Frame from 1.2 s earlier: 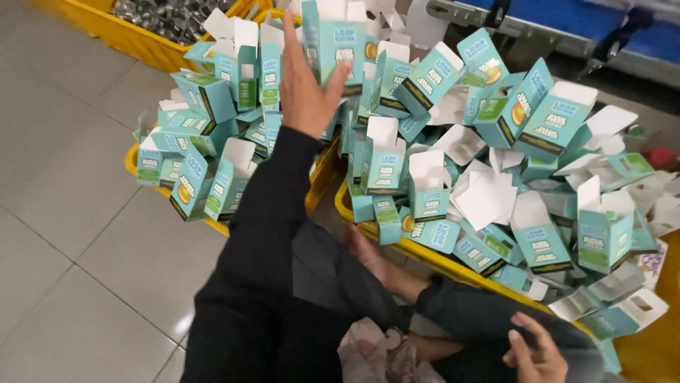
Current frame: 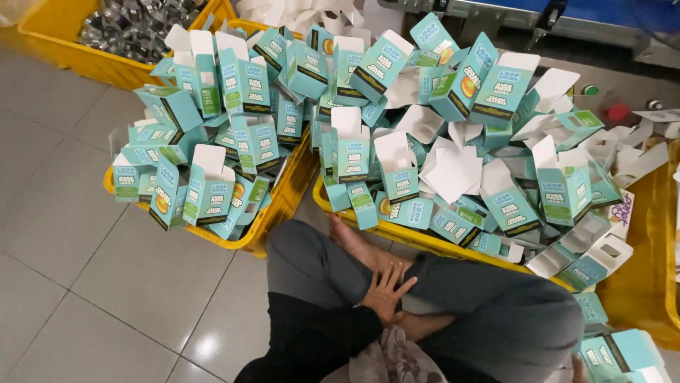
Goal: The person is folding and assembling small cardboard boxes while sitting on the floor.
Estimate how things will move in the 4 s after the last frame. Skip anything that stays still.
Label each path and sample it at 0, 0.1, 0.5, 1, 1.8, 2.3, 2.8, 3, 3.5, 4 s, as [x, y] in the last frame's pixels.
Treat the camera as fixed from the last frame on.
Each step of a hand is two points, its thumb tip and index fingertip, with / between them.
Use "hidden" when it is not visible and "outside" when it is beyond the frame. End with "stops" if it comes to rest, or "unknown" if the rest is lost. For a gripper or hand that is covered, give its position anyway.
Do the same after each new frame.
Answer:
teal Loop Nation folding carton: [622, 359] [622, 359] [622, 359] [622, 359] [670, 370] [463, 256] [460, 220] [450, 214] [467, 241] [461, 278]
left hand: [403, 315]/[415, 276] [403, 316]/[415, 277] [402, 317]/[412, 278] [402, 313]/[411, 275] [397, 294]/[399, 272] [428, 255]/[451, 252] [456, 229]/[443, 243] [438, 222]/[444, 220] [452, 239]/[438, 210] [467, 268]/[457, 230]

